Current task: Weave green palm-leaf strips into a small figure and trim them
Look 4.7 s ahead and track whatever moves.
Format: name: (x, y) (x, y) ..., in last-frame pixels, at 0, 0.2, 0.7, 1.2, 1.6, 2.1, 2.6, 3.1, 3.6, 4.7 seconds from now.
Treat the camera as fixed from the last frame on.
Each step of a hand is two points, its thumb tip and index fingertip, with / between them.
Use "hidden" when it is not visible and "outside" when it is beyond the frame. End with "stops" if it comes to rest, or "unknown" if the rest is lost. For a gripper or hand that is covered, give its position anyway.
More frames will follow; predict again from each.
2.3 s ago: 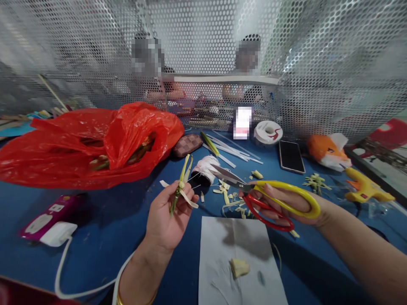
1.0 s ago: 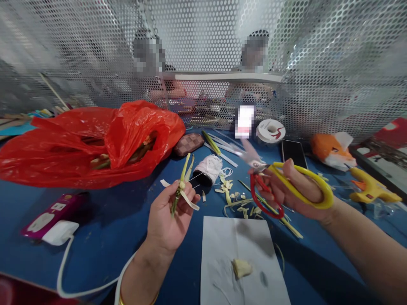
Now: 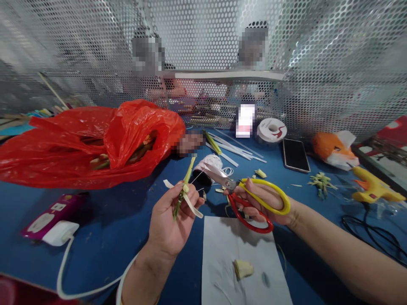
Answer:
red and yellow handled scissors: (235, 189) (234, 189) (236, 189) (333, 229) (344, 242) (348, 235) stops
woven palm-leaf figure: (184, 190) (184, 190) (185, 190) (201, 190) (264, 194) (268, 207) (272, 210) (274, 211) (264, 205) (260, 207)
left hand: (186, 184)/(183, 192) (187, 183)/(183, 192) (186, 184)/(183, 193) (205, 185)/(202, 190) (271, 188)/(259, 193) (275, 206)/(269, 211) (277, 207)/(273, 212) (279, 209)/(271, 212) (270, 201)/(262, 206) (263, 203)/(263, 206)
right hand: (241, 178)/(232, 196) (241, 181)/(235, 199) (242, 182)/(233, 198) (324, 235)/(320, 219) (321, 233)/(309, 223) (272, 206)/(269, 202) (273, 202)/(272, 208) (273, 202)/(272, 209) (270, 204)/(252, 209) (264, 202)/(265, 207)

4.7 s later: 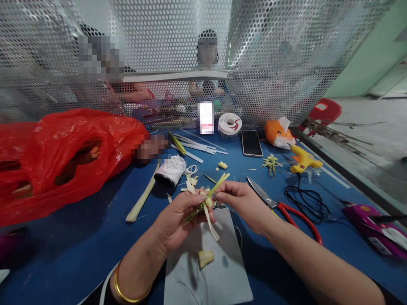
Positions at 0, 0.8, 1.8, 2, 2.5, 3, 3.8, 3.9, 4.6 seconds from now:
woven palm-leaf figure: (208, 201) (211, 195) (210, 197) (214, 210) (225, 227) (218, 207) (212, 201) (211, 206) (214, 199)
left hand: (207, 197)/(209, 199) (214, 194)/(210, 196) (213, 198)/(211, 196) (216, 215)/(219, 216) (226, 228)/(227, 227) (219, 206)/(217, 203) (212, 201)/(214, 201) (214, 207)/(217, 209) (217, 197)/(214, 198)
right hand: (212, 195)/(215, 199) (219, 190)/(218, 199) (218, 201)/(216, 204) (219, 202)/(220, 207) (220, 205)/(229, 209) (216, 193)/(224, 200) (217, 204)/(218, 211) (217, 202)/(220, 211) (215, 194)/(223, 205)

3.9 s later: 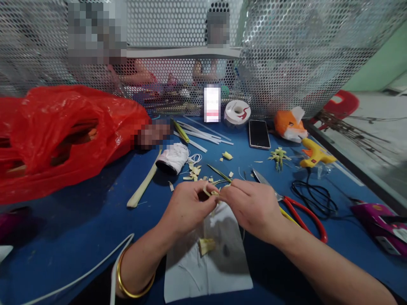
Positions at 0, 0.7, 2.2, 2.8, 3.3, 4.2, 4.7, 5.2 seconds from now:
woven palm-leaf figure: (215, 196) (218, 189) (218, 189) (215, 192) (215, 191) (210, 184) (215, 187) (211, 185)
left hand: (217, 198)/(220, 200) (222, 187)/(218, 188) (220, 186)/(217, 188) (218, 186)/(219, 186) (221, 189)/(221, 189) (209, 179)/(211, 176) (219, 182)/(217, 181) (215, 179)/(211, 178)
right hand: (222, 193)/(224, 201) (220, 185)/(227, 196) (221, 183)/(227, 193) (224, 190)/(223, 199) (224, 195)/(221, 203) (230, 177)/(229, 172) (215, 190)/(221, 195) (229, 181)/(219, 181)

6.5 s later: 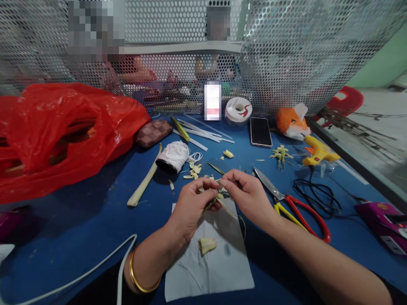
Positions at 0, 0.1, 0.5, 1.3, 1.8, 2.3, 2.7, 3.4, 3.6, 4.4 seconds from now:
left hand: (222, 191)/(219, 188) (224, 192)/(220, 188) (223, 188)/(219, 190) (226, 184)/(218, 189) (220, 179)/(212, 184) (224, 187)/(218, 190) (227, 196)/(225, 198) (229, 186)/(220, 191) (228, 190)/(219, 192) (220, 182)/(217, 186)
right hand: (222, 180)/(224, 189) (223, 180)/(224, 188) (223, 179)/(226, 187) (227, 177)/(227, 184) (228, 174)/(230, 181) (229, 171)/(229, 181) (228, 175)/(227, 182) (220, 185)/(217, 185) (218, 188)/(219, 188) (220, 181)/(226, 180)

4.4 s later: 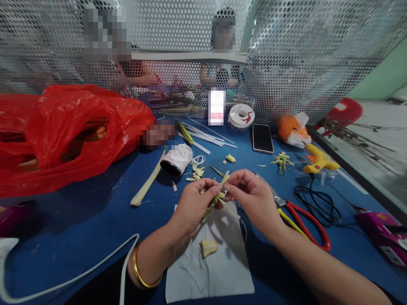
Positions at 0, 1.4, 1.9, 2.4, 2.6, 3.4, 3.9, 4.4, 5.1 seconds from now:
right hand: (224, 183)/(229, 183) (225, 187)/(223, 191) (225, 189)/(216, 190) (224, 187)/(225, 189) (226, 188)/(220, 189) (226, 187)/(225, 185) (228, 188)/(221, 190) (222, 189)/(224, 193) (222, 188)/(222, 188)

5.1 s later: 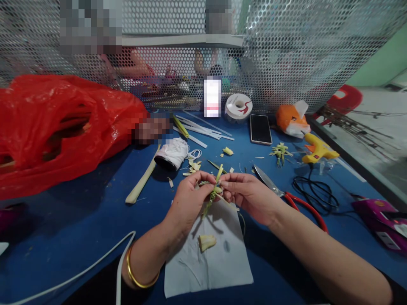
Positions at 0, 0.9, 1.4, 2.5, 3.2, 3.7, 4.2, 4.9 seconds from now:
woven palm-leaf figure: (216, 188) (216, 187) (216, 188) (215, 189) (211, 187) (208, 185) (209, 184) (212, 189)
left hand: (219, 184)/(214, 183) (219, 178)/(216, 182) (219, 178)/(215, 183) (221, 182)/(215, 184) (207, 174)/(207, 179) (202, 172)/(202, 176) (203, 172)/(203, 176) (209, 178)/(208, 182)
right hand: (218, 183)/(219, 182) (219, 180)/(220, 180) (218, 181)/(220, 181) (218, 182)/(219, 182) (221, 184)/(223, 177) (221, 187)/(218, 188) (221, 176)/(224, 184) (219, 179)/(223, 190)

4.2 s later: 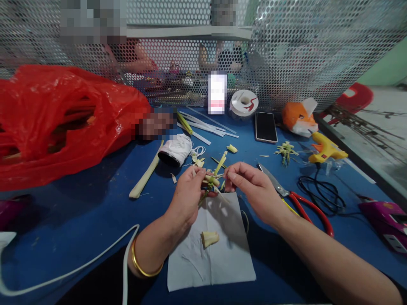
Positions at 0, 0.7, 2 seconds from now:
woven palm-leaf figure: (213, 180) (216, 186) (219, 187)
left hand: (207, 169)/(207, 173) (213, 175)/(212, 179) (219, 173)/(220, 175)

